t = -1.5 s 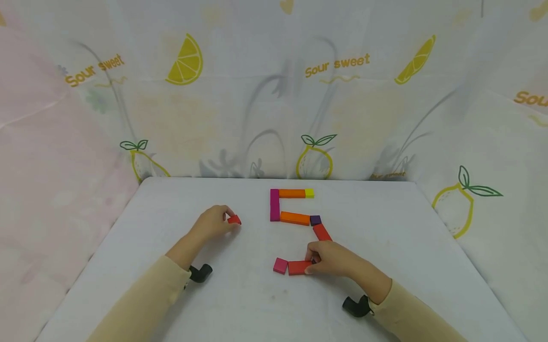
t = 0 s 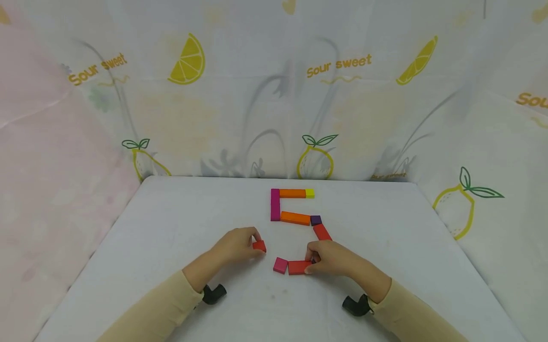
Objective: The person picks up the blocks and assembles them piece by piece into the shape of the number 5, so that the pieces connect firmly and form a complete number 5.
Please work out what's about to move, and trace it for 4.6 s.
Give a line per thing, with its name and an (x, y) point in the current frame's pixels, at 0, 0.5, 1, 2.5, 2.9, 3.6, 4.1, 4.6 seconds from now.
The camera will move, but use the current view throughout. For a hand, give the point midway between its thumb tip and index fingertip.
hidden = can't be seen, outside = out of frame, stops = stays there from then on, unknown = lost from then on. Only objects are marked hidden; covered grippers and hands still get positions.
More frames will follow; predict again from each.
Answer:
small red block: (259, 247) (263, 252) (267, 254) stops
left hand: (257, 250) (260, 257) (264, 259) stops

